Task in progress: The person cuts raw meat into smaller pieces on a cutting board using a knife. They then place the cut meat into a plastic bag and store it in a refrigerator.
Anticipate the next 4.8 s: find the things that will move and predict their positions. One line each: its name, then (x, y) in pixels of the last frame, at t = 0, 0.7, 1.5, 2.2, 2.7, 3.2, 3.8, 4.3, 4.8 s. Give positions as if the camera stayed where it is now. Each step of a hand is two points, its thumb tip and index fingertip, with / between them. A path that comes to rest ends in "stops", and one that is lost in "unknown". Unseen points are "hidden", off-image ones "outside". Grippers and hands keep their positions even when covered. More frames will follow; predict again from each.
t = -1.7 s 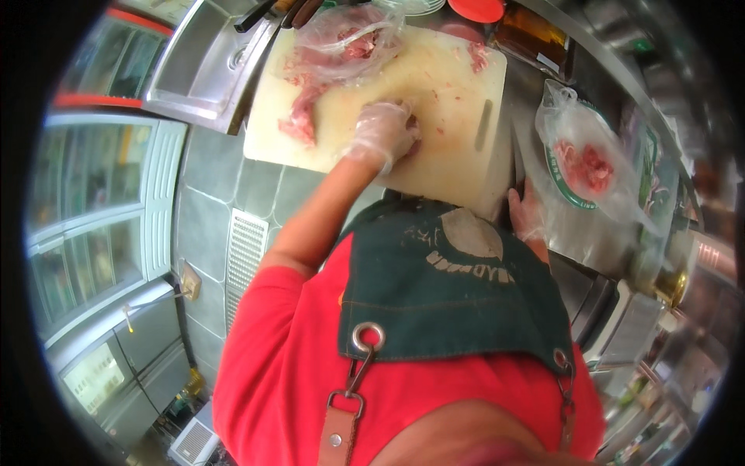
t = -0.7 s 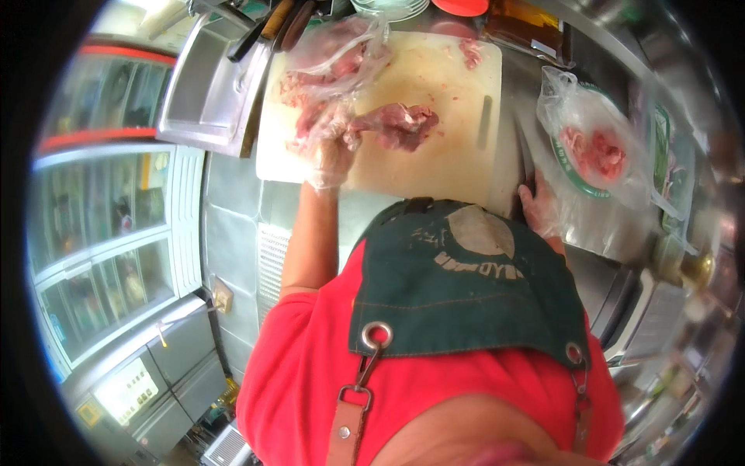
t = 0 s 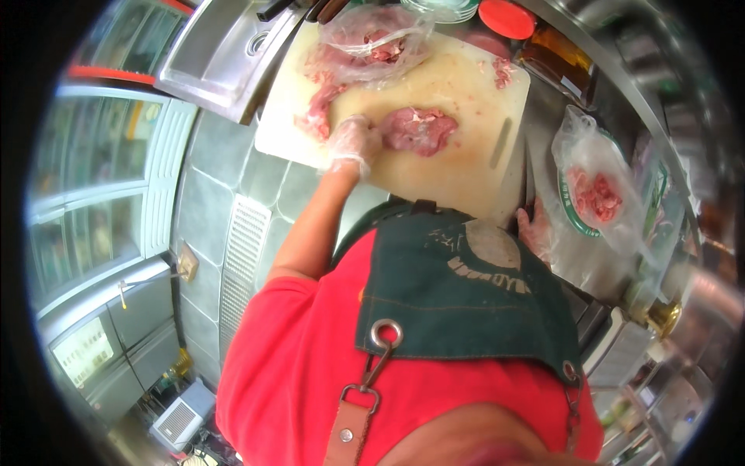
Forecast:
large chunk of raw meat: (417, 130) (432, 130) (365, 11) hidden hidden hidden hidden hidden hidden
long strip of raw meat: (321, 107) (321, 107) (321, 107) (321, 107) (327, 97) (464, 108) (445, 119) (462, 115) (462, 111)
clear plastic bag of large meat pieces: (372, 44) (372, 44) (379, 30) (374, 43) stops
left hand: (380, 127)/(371, 130) (422, 140)/(414, 115) (355, 23)/(359, 6) (397, 84)/(388, 55) (329, 120)/(329, 111) (429, 114)/(437, 113) (387, 133)/(376, 120) (440, 129)/(445, 109) (450, 122)/(472, 104)

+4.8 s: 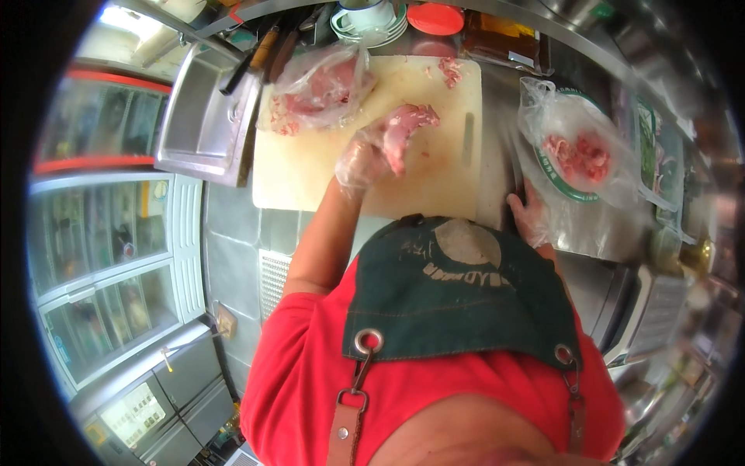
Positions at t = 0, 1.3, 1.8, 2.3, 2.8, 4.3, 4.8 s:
long strip of raw meat: (403, 126) (398, 116) (391, 84) (396, 122) stops
black-handled knife: (517, 175) (517, 175) (517, 175) (517, 175) (464, 167) (426, 157) (428, 166)
left hand: (398, 139)/(418, 115) (387, 134)/(391, 85) (382, 112)/(395, 75) (377, 169)/(365, 144) (391, 160)/(385, 166) (389, 173)/(385, 180) (386, 175)/(388, 169)
right hand: (511, 196)/(526, 179) (512, 196)/(526, 178) (513, 197)/(528, 179) (506, 198)/(513, 179) (457, 176)/(456, 171) (431, 169)/(433, 167) (442, 187)/(446, 175)

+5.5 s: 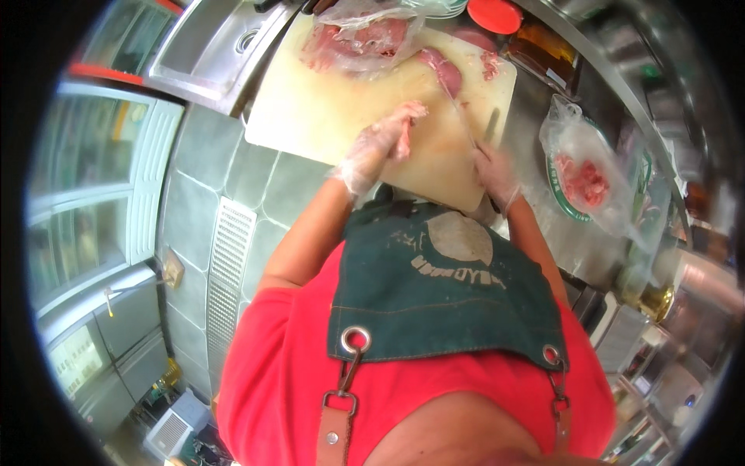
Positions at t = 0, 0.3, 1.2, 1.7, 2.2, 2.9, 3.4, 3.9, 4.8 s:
long strip of raw meat: (443, 72) (443, 73) (443, 73) (443, 73) (443, 73) (443, 73) (443, 73) (443, 73) (432, 88)
black-handled knife: (468, 130) (472, 144) (453, 147) (461, 144) (489, 151) (504, 172) (517, 187) (525, 188) (531, 182)
pale fatty meat trimming: (406, 126) (412, 123) (405, 121) (407, 114) (411, 108) (437, 122) (589, 172) hidden hidden
left hand: (401, 120)/(415, 122) (395, 103)/(423, 108) (398, 136)/(401, 144) (397, 120)/(382, 122) (406, 113)/(420, 96) (444, 126)/(446, 128) (579, 180)/(570, 161) (484, 133)/(473, 127) (431, 89)/(439, 83)
right hand: (473, 151)/(469, 146) (476, 163)/(475, 155) (458, 166)/(460, 159) (461, 161)/(459, 157) (482, 170)/(479, 161) (482, 186)/(483, 174) (481, 187)/(482, 174) (492, 190)/(491, 177) (510, 185)/(504, 191)

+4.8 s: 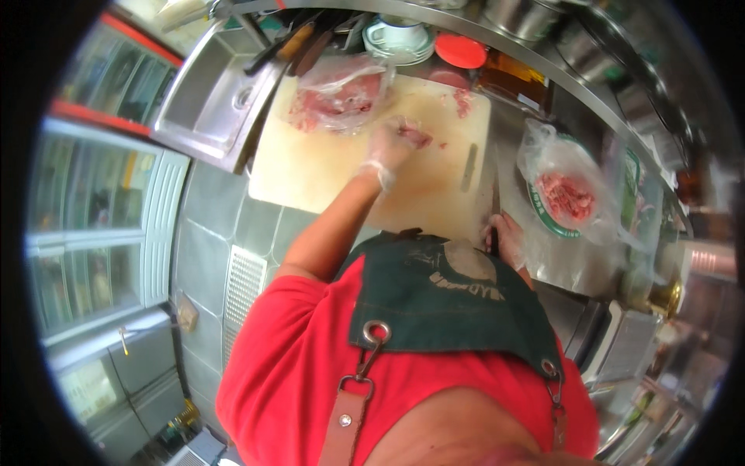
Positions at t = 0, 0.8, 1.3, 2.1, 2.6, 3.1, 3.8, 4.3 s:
clear plastic bag of large meat pieces: (345, 93) (348, 89) (343, 94) (333, 114) (327, 136) (326, 143) (295, 114) (293, 136)
black-handled knife: (495, 216) (500, 190) (501, 210) stops
left hand: (410, 136)/(417, 130) (329, 109)/(313, 89) (318, 126)/(325, 126) (321, 145)/(321, 140) (258, 178)/(252, 171) (315, 208)/(312, 197) (239, 79)/(243, 82) (261, 75)/(264, 80)
right hand: (496, 216)/(491, 223) (496, 210)/(507, 200) (502, 200)/(519, 185) (500, 203)/(509, 185) (416, 151)/(414, 116) (357, 132)/(352, 127) outside (285, 131)/(279, 118)

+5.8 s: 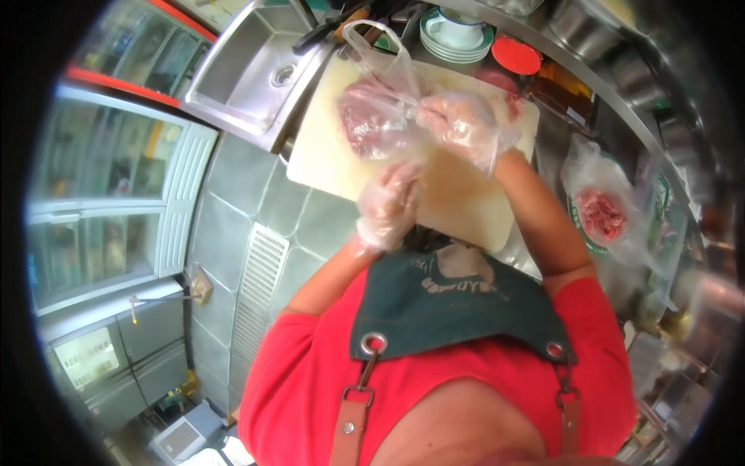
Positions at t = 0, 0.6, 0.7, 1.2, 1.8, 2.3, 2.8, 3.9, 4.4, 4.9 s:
clear plastic bag of large meat pieces: (380, 116) (361, 104) (349, 105) (300, 104) (317, 119) (320, 121) (335, 116) (349, 118) (346, 122) (330, 108)
left hand: (419, 183)/(421, 156) (305, 107)/(315, 106) (294, 106)/(301, 116) (261, 72)/(274, 76) (324, 79)/(345, 82) (314, 71)/(336, 88) (327, 100)/(340, 91) (297, 107)/(311, 115) (331, 80)/(332, 87) (369, 116)/(372, 103)
right hand: (420, 119)/(419, 116) (376, 50)/(386, 38) (377, 33)/(380, 29) (364, 33)/(365, 40) (307, 78)/(292, 65) (331, 86)/(323, 77) (354, 128)/(338, 118) (420, 79)/(427, 82) (354, 90)/(359, 91) (325, 107)/(324, 94)

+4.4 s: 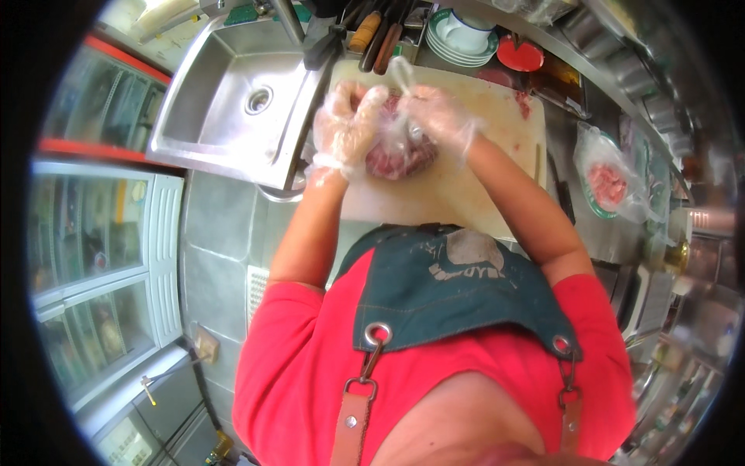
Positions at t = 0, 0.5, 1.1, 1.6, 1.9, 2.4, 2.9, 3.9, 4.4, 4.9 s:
clear plastic bag of large meat pieces: (398, 142) (379, 128) (398, 133) (395, 142) (391, 141) (396, 140) (393, 139) (400, 131) stops
small clump of meat scraps: (523, 104) (523, 104) (523, 104) (523, 104) (523, 104) (523, 104) (523, 104) (526, 122) (527, 129) (499, 141)
left hand: (386, 96)/(379, 103) (420, 133)/(418, 118) (399, 122)/(405, 116) (393, 125)/(397, 115) (385, 115)/(387, 110) (380, 113)/(389, 120) (389, 132)/(390, 123) (379, 123)/(379, 122) stops
right hand: (399, 105)/(399, 106) (389, 128)/(379, 113) (410, 153)/(404, 150) (397, 127)/(382, 106) (389, 121)/(381, 106) (403, 123)/(392, 120) (402, 123)/(399, 121) (509, 89)/(526, 87) (524, 121)/(525, 121) (502, 134)/(503, 133)

